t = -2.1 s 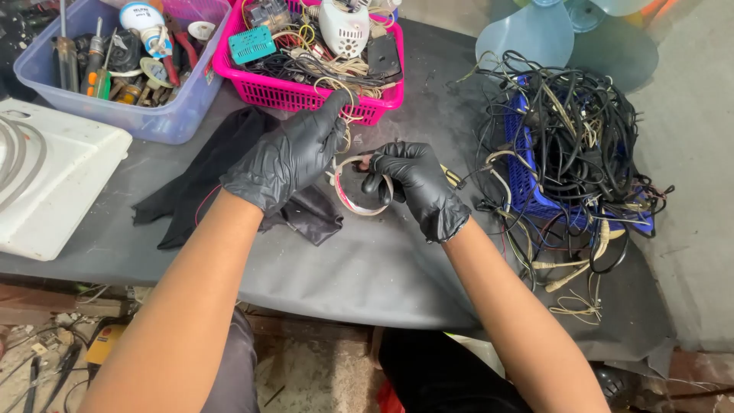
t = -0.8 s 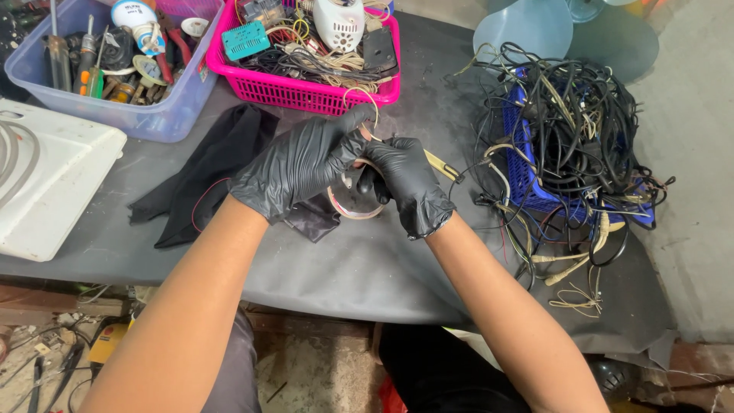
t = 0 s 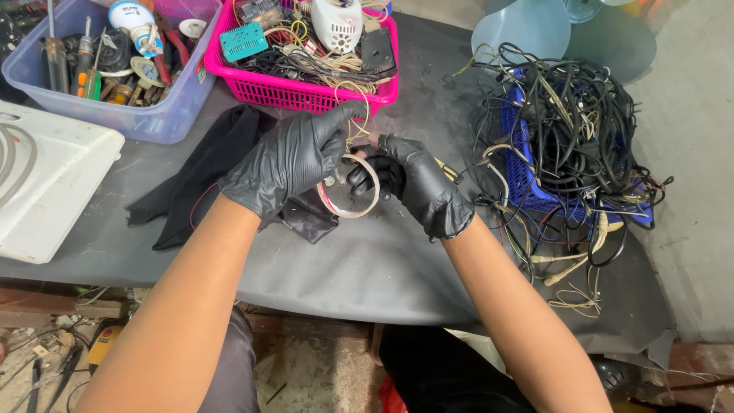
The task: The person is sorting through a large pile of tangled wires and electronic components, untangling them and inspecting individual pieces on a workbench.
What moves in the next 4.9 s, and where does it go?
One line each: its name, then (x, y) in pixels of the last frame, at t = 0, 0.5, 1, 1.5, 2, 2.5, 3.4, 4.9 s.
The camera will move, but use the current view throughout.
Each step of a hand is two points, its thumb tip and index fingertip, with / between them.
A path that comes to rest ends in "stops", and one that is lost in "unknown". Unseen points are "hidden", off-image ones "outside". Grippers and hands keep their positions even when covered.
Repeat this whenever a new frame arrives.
roll of clear tape: (349, 186) (359, 192) (359, 191) (354, 194) (357, 186) (356, 190) (358, 172) (361, 157)
white wired earphones: (356, 126) (372, 132) (375, 152) (364, 155) (367, 145) (358, 155) (361, 137) (378, 129)
left hand: (342, 141)/(360, 109) (346, 160)/(380, 128) (361, 152)/(392, 137) (358, 146)/(392, 124) (352, 148)/(375, 121) (358, 134)/(377, 89) (355, 132)/(367, 108) (367, 128)/(363, 125)
right hand: (365, 131)/(352, 153) (376, 132)/(385, 69) (391, 128)/(391, 118) (349, 147)/(358, 105) (372, 125)/(373, 99) (346, 172)/(342, 149) (365, 140)/(362, 139) (365, 142)/(359, 119)

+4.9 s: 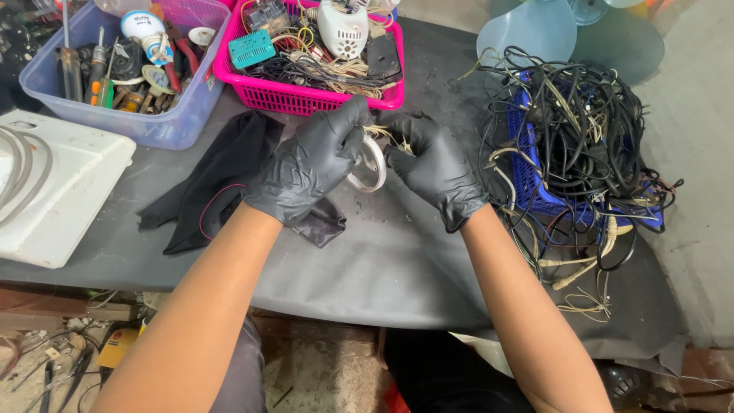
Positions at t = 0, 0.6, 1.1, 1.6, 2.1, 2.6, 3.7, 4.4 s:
roll of clear tape: (367, 163) (363, 159) (359, 166) (364, 142) (369, 117) stops
white wired earphones: (384, 135) (375, 118) (379, 136) (388, 138) (387, 135) (382, 134) (377, 149) (378, 152)
left hand: (373, 134)/(370, 131) (356, 135)/(360, 126) (355, 134)/(368, 123) (368, 147)/(371, 141) (356, 143)/(361, 101) (367, 144)/(371, 133) (368, 144)/(378, 127) (363, 142)/(376, 130)
right hand: (371, 148)/(365, 125) (386, 168)/(383, 170) (348, 169)/(351, 169) (353, 159)/(356, 160) (357, 149)/(365, 148) (363, 152)/(374, 148) (371, 164)/(379, 131) (364, 159)/(369, 152)

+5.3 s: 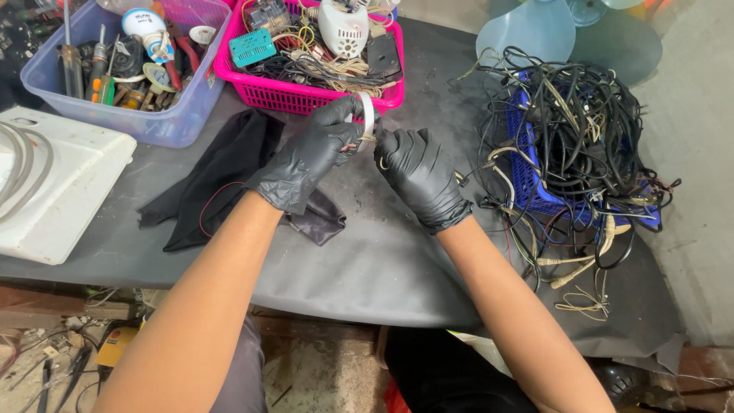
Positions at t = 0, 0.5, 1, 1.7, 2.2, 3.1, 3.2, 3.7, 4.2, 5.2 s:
roll of clear tape: (364, 117) (372, 99) (375, 105) (372, 96) (392, 95) (407, 107) (408, 106) (402, 115) (400, 126) (384, 142)
white wired earphones: (372, 141) (367, 140) (376, 155) (369, 143) (375, 152) (399, 143) (400, 142) (419, 128) (422, 129) (402, 127)
left hand: (366, 128)/(378, 121) (371, 116)/(377, 113) (380, 119)/(384, 119) (370, 117)/(373, 112) (378, 118)/(383, 108) (387, 130)/(389, 128) (392, 130)/(393, 127) (382, 130)/(387, 129) (375, 141)/(378, 143) (383, 159)/(387, 111)
right hand: (377, 141)/(382, 130) (381, 140)/(370, 131) (394, 150)/(371, 134) (375, 147)/(365, 138) (375, 157)/(369, 154) (395, 124)/(400, 136) (397, 122)/(401, 134) (419, 116)/(423, 120) (421, 112)/(425, 116) (407, 124)/(407, 131)

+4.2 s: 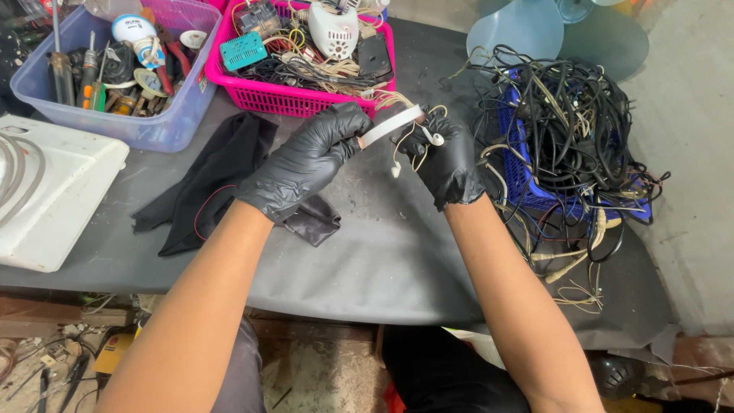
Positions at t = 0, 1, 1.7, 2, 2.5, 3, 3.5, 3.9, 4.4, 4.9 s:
roll of clear tape: (390, 126) (376, 142) (365, 118) (368, 122) (372, 128) (346, 147) (354, 156) (359, 159) (369, 160) (370, 164)
white wired earphones: (413, 128) (393, 127) (370, 145) (371, 154) (373, 148) (380, 134) (383, 132) (384, 141) (391, 139) (400, 147)
left hand: (366, 141)/(368, 143) (375, 160)/(378, 112) (373, 141)/(372, 128) (369, 142)/(373, 136) (380, 159)/(374, 135) (357, 163)/(342, 147) (361, 146)/(364, 78) (372, 135)/(378, 127) (373, 132)/(379, 131) (378, 138)/(382, 138)
right hand: (412, 112)/(415, 116) (398, 124)/(398, 131) (371, 142)/(375, 148) (379, 153)/(376, 155) (377, 144)/(374, 149) (383, 137)/(382, 143) (399, 139)/(401, 150) (383, 141)/(385, 147) (393, 128)/(389, 149) (414, 116)/(405, 111)

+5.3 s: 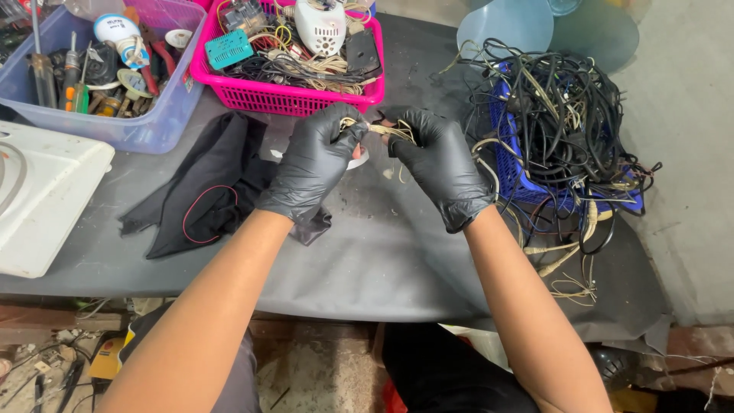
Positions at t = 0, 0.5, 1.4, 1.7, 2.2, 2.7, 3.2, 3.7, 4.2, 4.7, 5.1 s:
roll of clear tape: (356, 157) (356, 157) (348, 147) (353, 161) (339, 144) (340, 152) (329, 163) (336, 165) (341, 161) (341, 142) hidden
white wired earphones: (380, 130) (383, 129) (378, 100) (372, 89) (359, 78) (356, 86) (356, 91) (357, 92) (355, 96) (349, 90) (346, 91)
yellow utility knife: hidden hidden (405, 147) (420, 123) (443, 113) (402, 127) (371, 142) (375, 137) (368, 152) (363, 153) (370, 154)
left hand: (363, 128)/(365, 127) (364, 139)/(372, 116) (340, 119)/(349, 107) (340, 110)/(343, 106) (334, 107)/(338, 100) (335, 110)/(323, 125) (332, 109)/(325, 126) (339, 116)/(336, 108) (340, 119)/(333, 109) (344, 114)/(332, 104) (338, 117)/(325, 104)
right hand: (377, 142)/(380, 126) (387, 134)/(385, 129) (409, 153)/(411, 139) (415, 133)/(410, 132) (436, 104)/(425, 101) (377, 135)/(381, 132) (341, 153)/(347, 140) (339, 153)/(346, 132) (334, 154)/(347, 131) (323, 156)/(335, 142) (338, 151)/(345, 137)

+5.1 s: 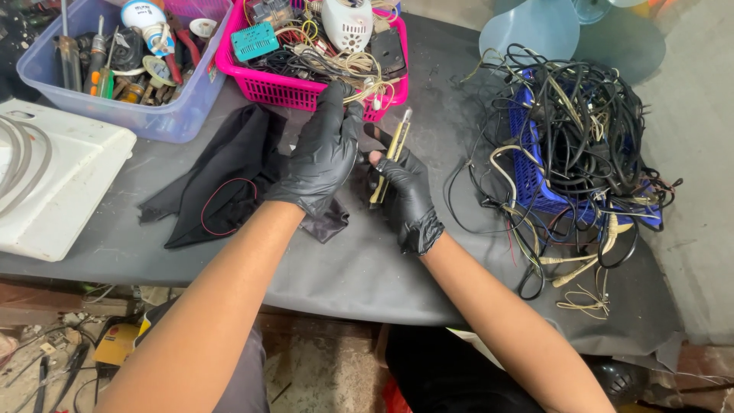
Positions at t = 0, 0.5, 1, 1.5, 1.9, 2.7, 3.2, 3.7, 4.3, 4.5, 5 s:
roll of clear tape: hidden hidden hidden (362, 170) (364, 163) (367, 157) (369, 153) (371, 155) (369, 160) (367, 156) hidden
white wired earphones: (368, 89) (378, 112) (384, 121) (388, 116) (385, 120) (386, 121) (386, 112) (388, 110) (391, 122) stops
yellow utility knife: (392, 155) (452, 110) (431, 119) (435, 121) (429, 114) (439, 118) (414, 141) (407, 144) (417, 151) (430, 134) (403, 145)
left hand: (358, 116)/(346, 101) (364, 137)/(364, 108) (383, 128)/(380, 103) (374, 121)/(372, 112) (374, 120)/(376, 101) (374, 121)/(364, 97) (368, 106)/(357, 81) (375, 107)/(362, 81) (378, 114)/(370, 88) (374, 113)/(364, 87) (377, 118)/(374, 93)
right hand: (361, 150)/(367, 136) (404, 116)/(430, 88) (387, 126)/(400, 111) (391, 124)/(404, 112) (381, 128)/(399, 110) (438, 125)/(423, 146) (411, 146)/(410, 148) (411, 162)/(419, 161) (412, 157)/(410, 160) (421, 144)/(422, 155) (404, 159)/(406, 159)

